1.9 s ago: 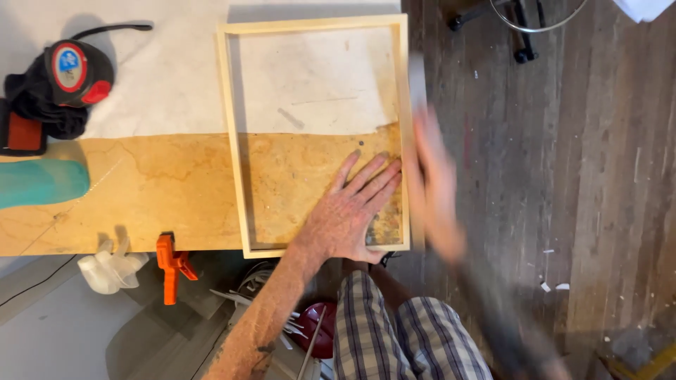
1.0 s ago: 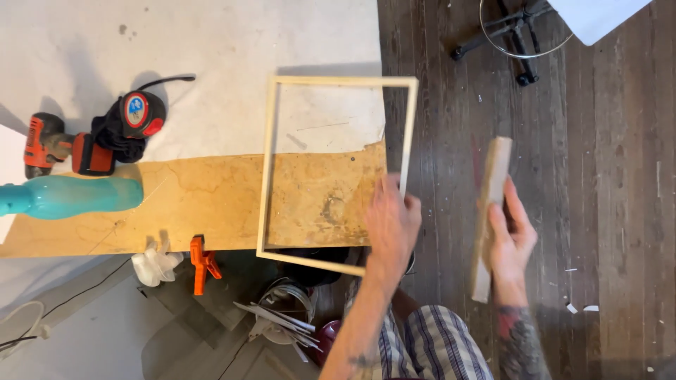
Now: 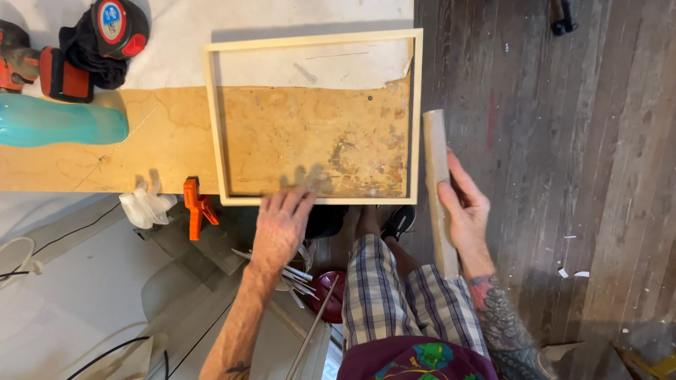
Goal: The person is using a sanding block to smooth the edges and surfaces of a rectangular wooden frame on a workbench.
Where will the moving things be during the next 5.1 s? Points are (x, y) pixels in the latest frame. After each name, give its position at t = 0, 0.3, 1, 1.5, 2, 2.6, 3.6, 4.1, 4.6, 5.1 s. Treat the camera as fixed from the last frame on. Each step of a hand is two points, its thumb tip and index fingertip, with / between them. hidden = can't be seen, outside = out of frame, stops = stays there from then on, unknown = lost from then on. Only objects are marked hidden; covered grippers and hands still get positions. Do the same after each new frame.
rectangular wooden frame: (317, 119) (310, 116) (306, 114) (307, 115) (306, 109) (309, 115) stops
long sanding block: (440, 194) (423, 193) (425, 177) (432, 204) (434, 92) (428, 214) (431, 123) (428, 135) (431, 125) (428, 184)
left hand: (303, 205)/(312, 196) (320, 206)/(328, 187) (396, 202)/(382, 143) stops
right hand: (442, 183)/(454, 156) (424, 185)/(437, 156) (406, 177)/(398, 148) (411, 200)/(402, 169) (425, 135)/(411, 96) (406, 205)/(400, 173) (414, 131)/(409, 95) (410, 142)/(406, 108) (408, 128)/(407, 93) (406, 173)/(402, 140)

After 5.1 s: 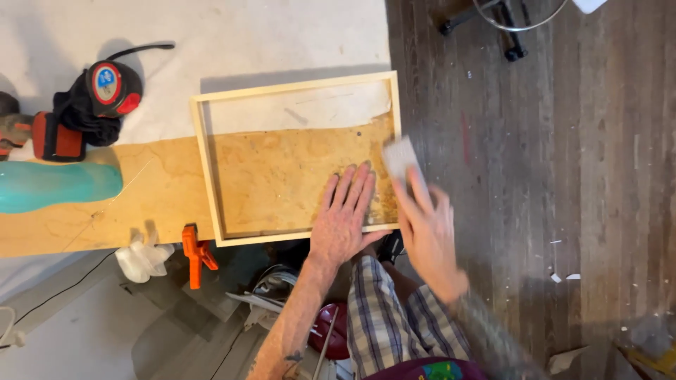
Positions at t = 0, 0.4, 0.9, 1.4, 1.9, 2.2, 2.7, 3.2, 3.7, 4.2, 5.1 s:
long sanding block: (423, 209) (421, 177) (416, 116) (413, 210) (413, 144) (411, 126) (409, 126) (404, 107) (411, 210) (413, 231) (414, 241)
left hand: (394, 232)/(373, 174) (396, 231)/(375, 173) (392, 234)/(375, 168) (391, 237)/(393, 161) stops
right hand: (400, 201)/(393, 170) (400, 183)/(396, 151) (397, 136)/(393, 104) (412, 202)/(416, 173) (409, 142)/(421, 112) (409, 122)/(419, 94) (406, 115)/(417, 88) (401, 99)/(415, 67) (405, 190)/(417, 158) (404, 212)/(415, 182) (405, 232)/(415, 202)

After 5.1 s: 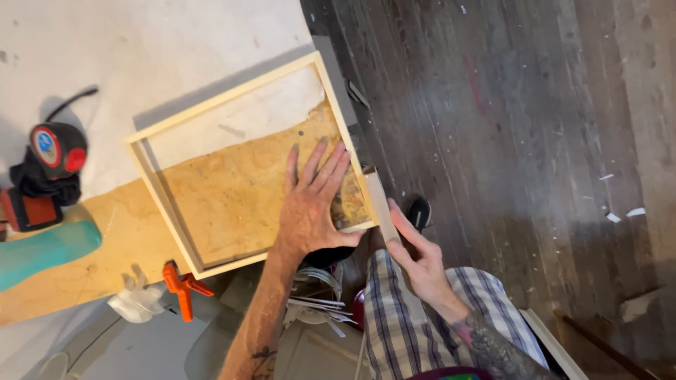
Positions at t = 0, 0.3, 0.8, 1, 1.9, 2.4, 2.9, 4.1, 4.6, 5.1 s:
rectangular wooden frame: (256, 172) (259, 170) (258, 172) (262, 169) (261, 170) (254, 173) (259, 168) (256, 166) (257, 166) (266, 160)
long sanding block: (393, 239) (339, 78) (337, 69) (359, 123) (347, 89) (389, 226) (385, 195) (338, 78) (352, 90) (510, 226)
left hand: (364, 227)/(350, 151) (366, 228)/(352, 152) (365, 230)/(352, 152) (374, 234)/(353, 150) (373, 236)/(357, 151) (364, 230)/(353, 151) (365, 227)/(351, 150) (373, 234)/(350, 150) (371, 224)/(348, 151) (363, 222)/(365, 189)
right hand: (381, 230)/(387, 193) (331, 76)/(335, 36) (334, 72)/(337, 32) (351, 111)/(355, 71) (339, 83)/(347, 41) (377, 204)/(383, 167) (376, 179)/(379, 145) (335, 84)/(316, 48) (347, 119)/(336, 79) (501, 223)/(506, 196)

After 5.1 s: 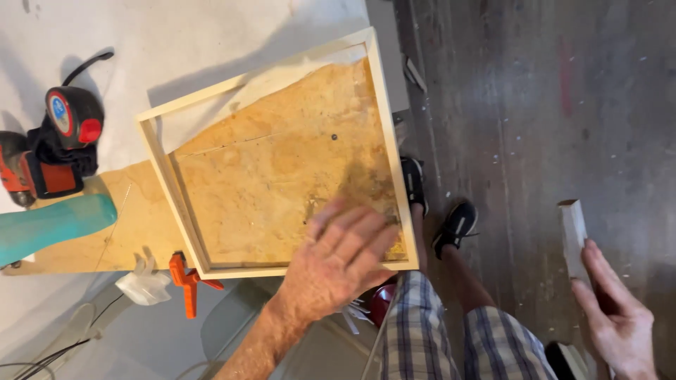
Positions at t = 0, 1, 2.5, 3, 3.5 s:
rectangular wooden frame: (282, 171) (299, 186) (284, 180) (284, 175) (278, 178)
long sanding block: (586, 290) (439, 209) (409, 127) (394, 44) (439, 283)
left hand: (391, 261)/(400, 226) (423, 279)/(397, 181) (415, 274)/(403, 178) (414, 272)/(404, 176) (411, 271)/(399, 178)
right hand: (574, 284)/(587, 250) (436, 212)/(444, 167) (401, 100)/(421, 48) (389, 57)/outside (433, 264)/(448, 219)

